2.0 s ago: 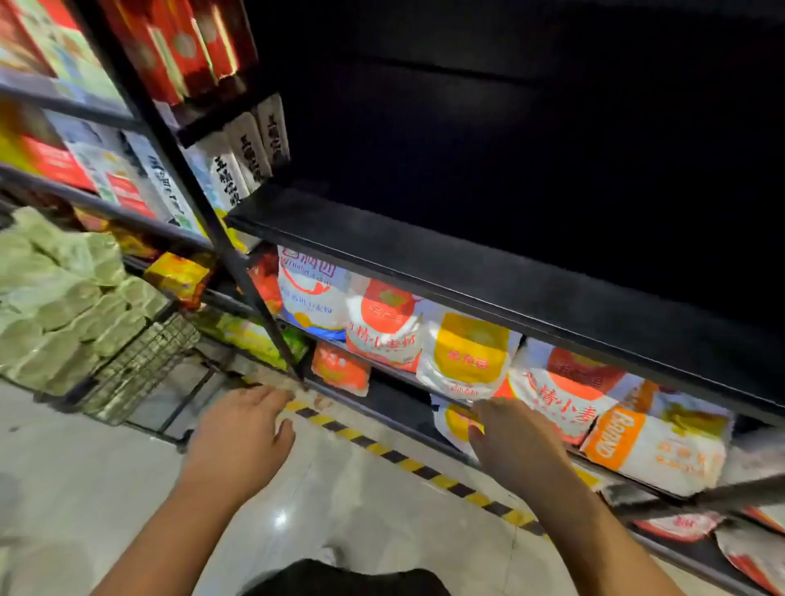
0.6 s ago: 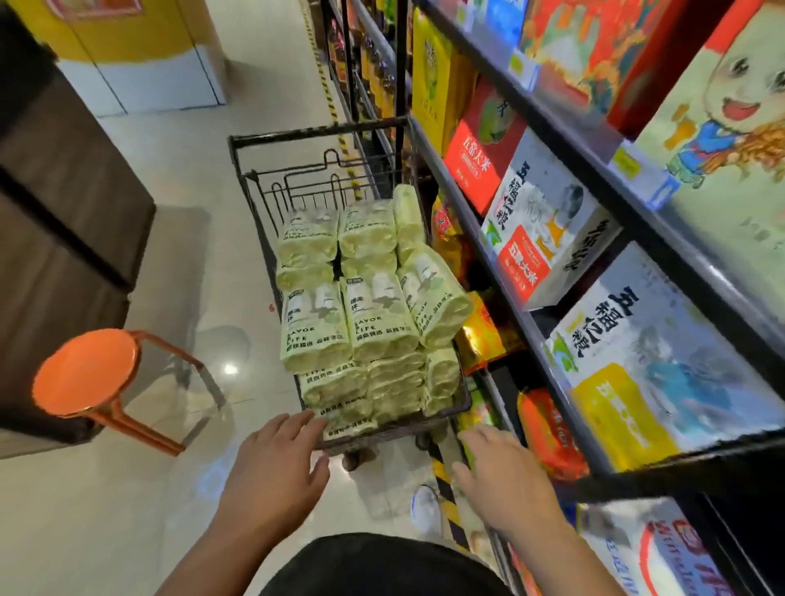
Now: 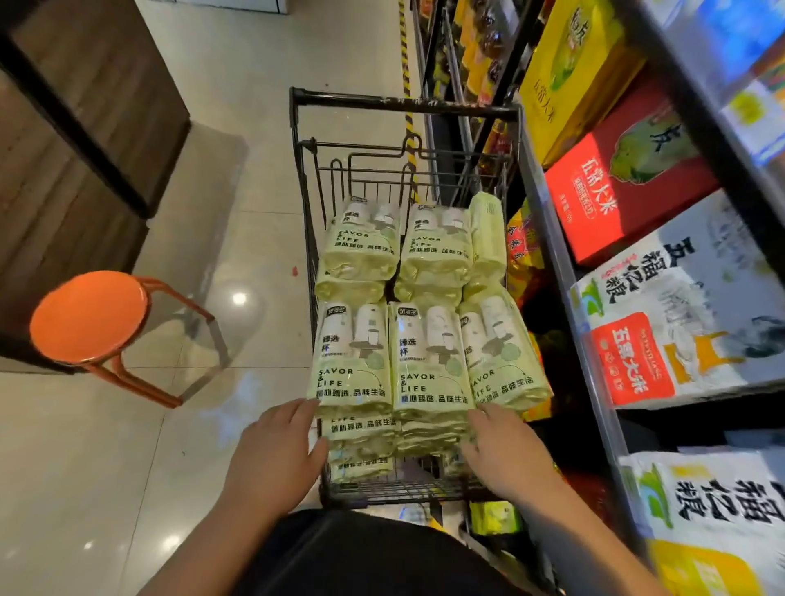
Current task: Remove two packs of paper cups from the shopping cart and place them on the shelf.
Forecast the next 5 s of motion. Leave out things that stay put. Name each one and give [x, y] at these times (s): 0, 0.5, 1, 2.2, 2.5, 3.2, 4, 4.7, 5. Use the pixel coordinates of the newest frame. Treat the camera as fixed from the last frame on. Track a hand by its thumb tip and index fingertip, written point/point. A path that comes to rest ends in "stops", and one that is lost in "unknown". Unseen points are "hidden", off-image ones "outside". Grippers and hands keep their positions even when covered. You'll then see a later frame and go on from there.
green pack of paper cups: [352, 356] [352, 356] [352, 355] [339, 388] [335, 383] [381, 475] hidden hidden outside
green pack of paper cups: [429, 359] [429, 359] [422, 359] [412, 388] [410, 392] outside hidden hidden hidden
left hand: [320, 451]/[311, 421] [335, 377]/[326, 350] [358, 378]/[308, 355] [360, 447]/[339, 424] [339, 443]/[329, 425] [332, 571]/[349, 485] unknown
right hand: [464, 437]/[465, 413] [415, 388]/[440, 363] [408, 390]/[462, 341] [405, 412]/[441, 392] [399, 426]/[450, 390] outside unknown

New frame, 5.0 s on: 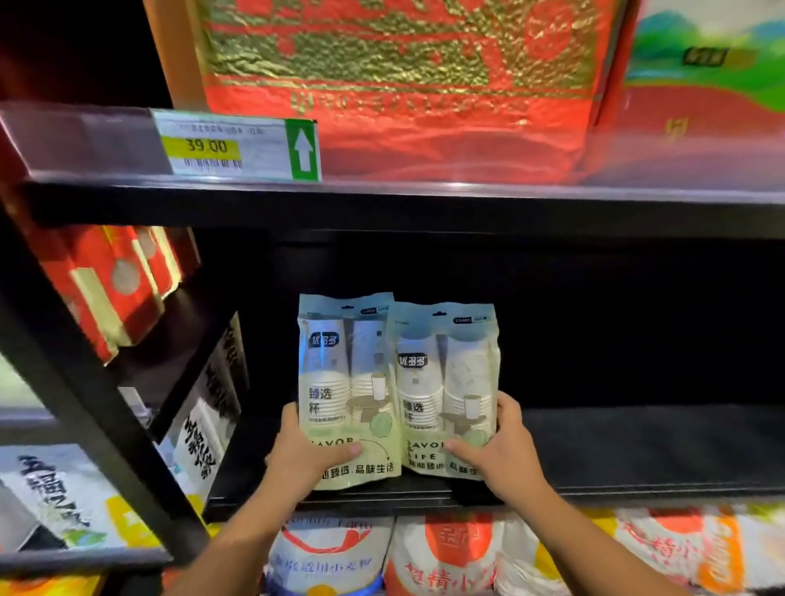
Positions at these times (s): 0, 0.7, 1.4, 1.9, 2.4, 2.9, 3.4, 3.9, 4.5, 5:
green pack of paper cups: [347, 387] [347, 352] [319, 307] [320, 302] stops
green pack of paper cups: [445, 387] [442, 357] [405, 299] stops
left hand: [360, 452]/[324, 411] [356, 415]/[323, 385] [323, 355]/[315, 335] [328, 355]/[304, 332] [317, 364]/[284, 351] [331, 526]/[310, 474] outside unknown
right hand: [445, 451]/[478, 398] [432, 417]/[449, 414] [395, 347]/[415, 320] [399, 345]/[421, 323] [416, 368]/[441, 349] [435, 528]/[447, 474] outside outside outside outside

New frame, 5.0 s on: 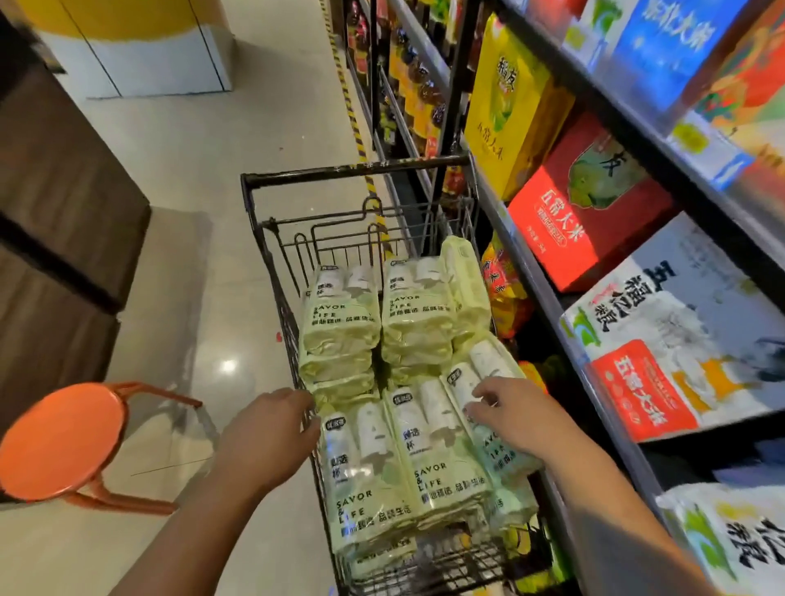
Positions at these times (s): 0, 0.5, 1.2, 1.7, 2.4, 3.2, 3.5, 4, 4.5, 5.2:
green pack of paper cups: [342, 307] [342, 307] [341, 307] [344, 319] [329, 348] outside hidden hidden hidden hidden
green pack of paper cups: [417, 299] [417, 299] [408, 295] [409, 302] [412, 331] outside hidden hidden hidden hidden
left hand: [320, 410]/[317, 400] [346, 303]/[333, 286] [352, 315]/[306, 306] [358, 332]/[316, 324] [345, 385]/[304, 367] outside unknown
right hand: [465, 402]/[474, 396] [436, 304]/[447, 298] [404, 315]/[453, 283] [414, 334]/[448, 301] [409, 371]/[442, 348] outside unknown

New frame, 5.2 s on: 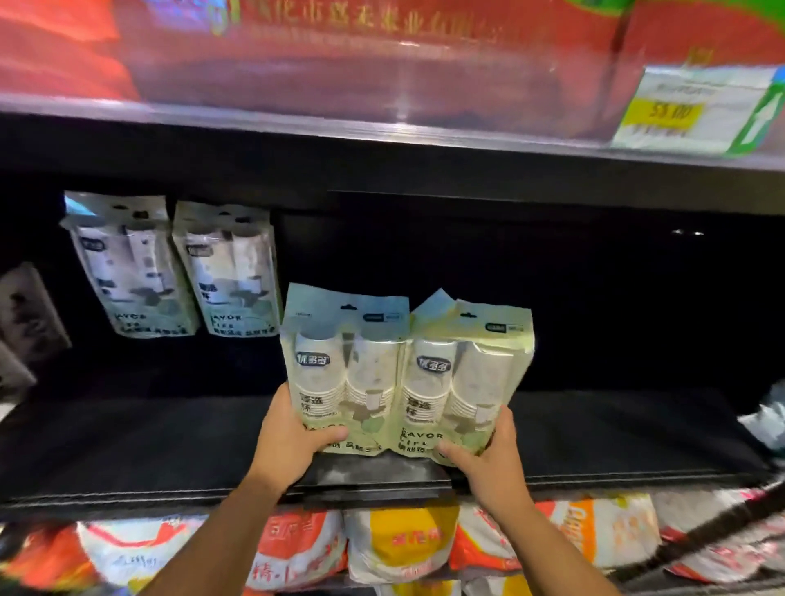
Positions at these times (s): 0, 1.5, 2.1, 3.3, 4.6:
green pack of paper cups: [345, 369] [342, 271] [346, 276] stops
green pack of paper cups: [464, 379] [434, 266] [423, 280] stops
left hand: [346, 438]/[318, 387] [341, 327]/[315, 303] [309, 439]/[300, 422] unknown
right hand: [436, 449]/[471, 397] [422, 326]/[443, 307] [501, 410]/[500, 400] outside outside

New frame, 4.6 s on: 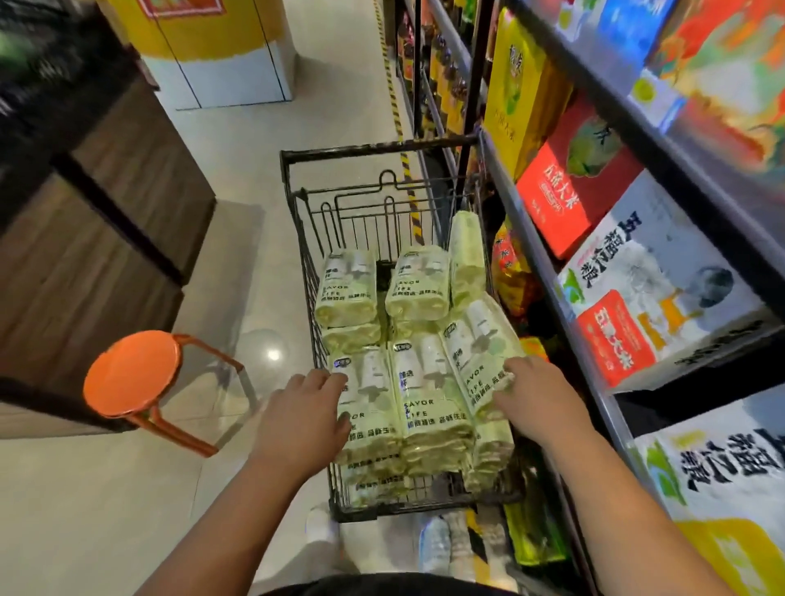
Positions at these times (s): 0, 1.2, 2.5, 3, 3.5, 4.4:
green pack of paper cups: [466, 254] [467, 251] [396, 255] [416, 251] [560, 543] hidden
green pack of paper cups: [483, 354] [482, 351] [504, 259] [505, 291] outside hidden
left hand: [350, 412]/[344, 376] [484, 249]/[464, 234] [407, 273]/[391, 232] [414, 302]/[414, 246] [497, 511]/[558, 503] unknown
right hand: [495, 392]/[505, 367] [471, 351]/[515, 337] [491, 291]/[532, 278] [473, 343]/[551, 331] outside unknown

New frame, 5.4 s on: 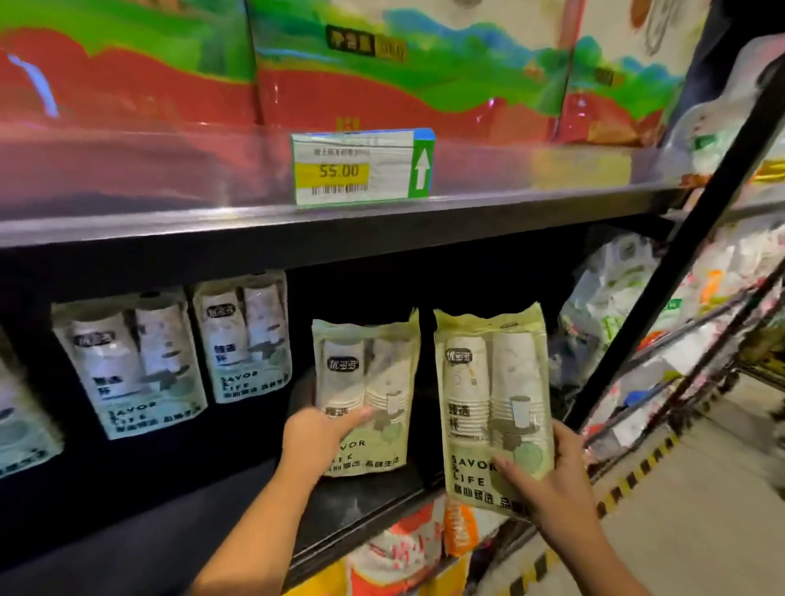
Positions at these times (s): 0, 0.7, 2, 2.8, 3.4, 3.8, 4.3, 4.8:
green pack of paper cups: [364, 396] [361, 377] [327, 313] [327, 310] [326, 310] [326, 310] [326, 310] hidden
green pack of paper cups: [494, 408] [456, 362] [403, 299] [391, 303] [391, 303] [391, 303] [391, 303] hidden
left hand: [373, 411]/[347, 431] [368, 425]/[356, 428] [336, 354]/[313, 344] [340, 362]/[314, 360] [392, 483]/[378, 477] [445, 549]/[408, 569] outside unknown
right hand: [499, 468]/[532, 427] [452, 406]/[469, 376] [406, 334]/[413, 309] [415, 347]/[419, 329] [506, 390]/[500, 379] [519, 425]/[497, 401] [396, 580]/[360, 547] unknown

